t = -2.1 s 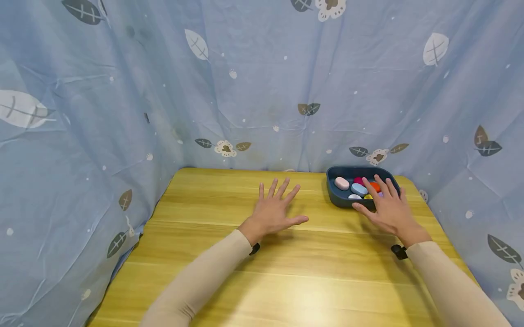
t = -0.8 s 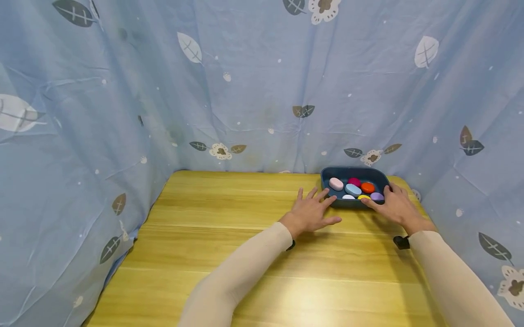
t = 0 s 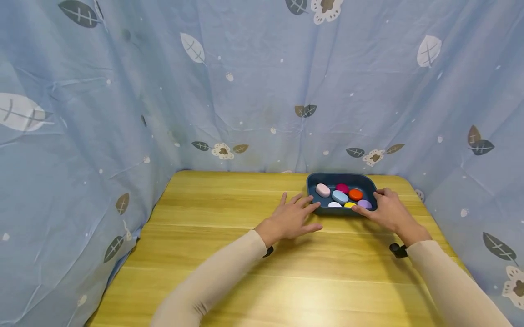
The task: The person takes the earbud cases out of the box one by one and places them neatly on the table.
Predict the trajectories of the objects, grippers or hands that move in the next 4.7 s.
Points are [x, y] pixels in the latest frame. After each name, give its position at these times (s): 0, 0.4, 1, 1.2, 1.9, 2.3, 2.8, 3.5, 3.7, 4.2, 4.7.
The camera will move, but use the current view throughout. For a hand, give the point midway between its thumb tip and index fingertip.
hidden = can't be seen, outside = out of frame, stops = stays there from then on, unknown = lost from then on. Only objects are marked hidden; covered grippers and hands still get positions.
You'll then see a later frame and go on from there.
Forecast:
dark blue plastic box: [342, 194] [333, 200] [317, 206] [313, 209] [298, 218] stops
pale pink earbud case: [323, 190] [313, 195] [299, 202] [295, 204] [280, 214] stops
light blue earbud case: [340, 196] [329, 201] [316, 208] [311, 211] [297, 220] stops
magenta round earbud case: [342, 188] [333, 193] [319, 200] [315, 201] [301, 210] stops
orange round earbud case: [355, 193] [346, 199] [332, 206] [328, 208] [314, 217] stops
left hand: [319, 215] [306, 221] [288, 232] [283, 234] [265, 247] [264, 247] [264, 243] [280, 221] [282, 218] stops
right hand: [363, 201] [355, 208] [342, 216] [338, 218] [325, 230] [324, 228] [322, 218] stops

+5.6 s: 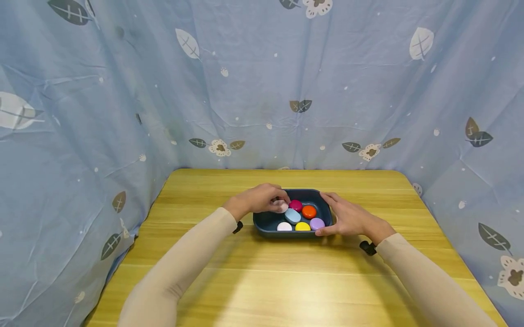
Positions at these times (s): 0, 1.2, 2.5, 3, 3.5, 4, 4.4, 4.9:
pale pink earbud case: [279, 206] [252, 192] [241, 204] stops
left hand: [284, 208] [248, 195] [236, 205] [238, 206] [240, 203] [255, 199] [274, 202] [294, 211]

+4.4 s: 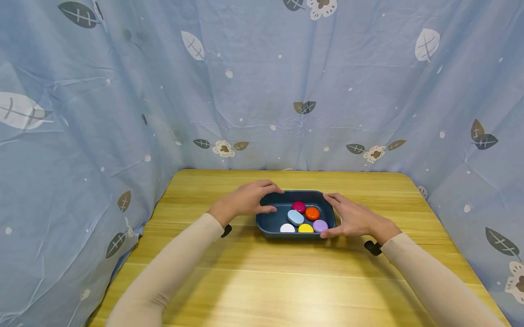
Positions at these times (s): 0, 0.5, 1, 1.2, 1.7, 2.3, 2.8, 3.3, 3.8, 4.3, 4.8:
light blue earbud case: [296, 217] [296, 217] [296, 217] [296, 217] [296, 216] [297, 216] [296, 211] [283, 204] [260, 197] [235, 196] [223, 200]
left hand: [277, 203] [297, 213] [302, 216] [300, 217] [301, 218] [298, 220] [298, 216] [285, 208] [262, 200] [236, 198] [224, 201]

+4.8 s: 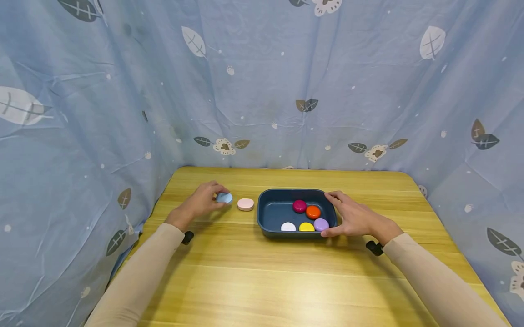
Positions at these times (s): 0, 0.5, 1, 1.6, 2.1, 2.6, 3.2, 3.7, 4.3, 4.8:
left hand: [225, 200] [226, 203] [226, 203] [242, 195] [271, 195] [296, 204] [302, 211] [300, 215] [300, 215] [296, 210]

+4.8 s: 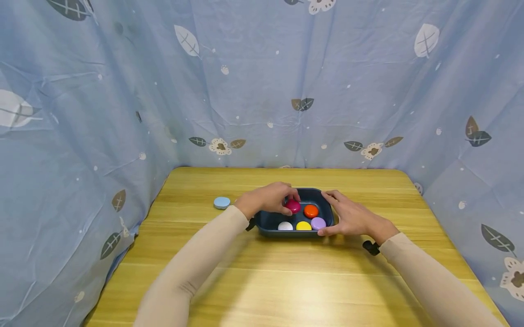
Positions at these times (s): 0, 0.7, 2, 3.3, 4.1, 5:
magenta round earbud case: [293, 207] [262, 196] [204, 197] [205, 202] hidden [205, 202]
left hand: [293, 209] [262, 199] [204, 198] [205, 200] [233, 193] [299, 200]

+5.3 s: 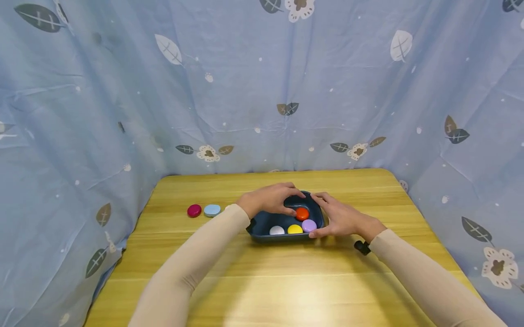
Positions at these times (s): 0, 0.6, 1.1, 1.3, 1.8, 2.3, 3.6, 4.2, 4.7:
orange round earbud case: [302, 214] [302, 214] [302, 215] [302, 214] [294, 208] [270, 204] [230, 222] [231, 224] [232, 227]
left hand: [298, 207] [303, 215] [304, 218] [303, 217] [295, 212] [272, 208] [231, 224] [232, 227] [236, 217]

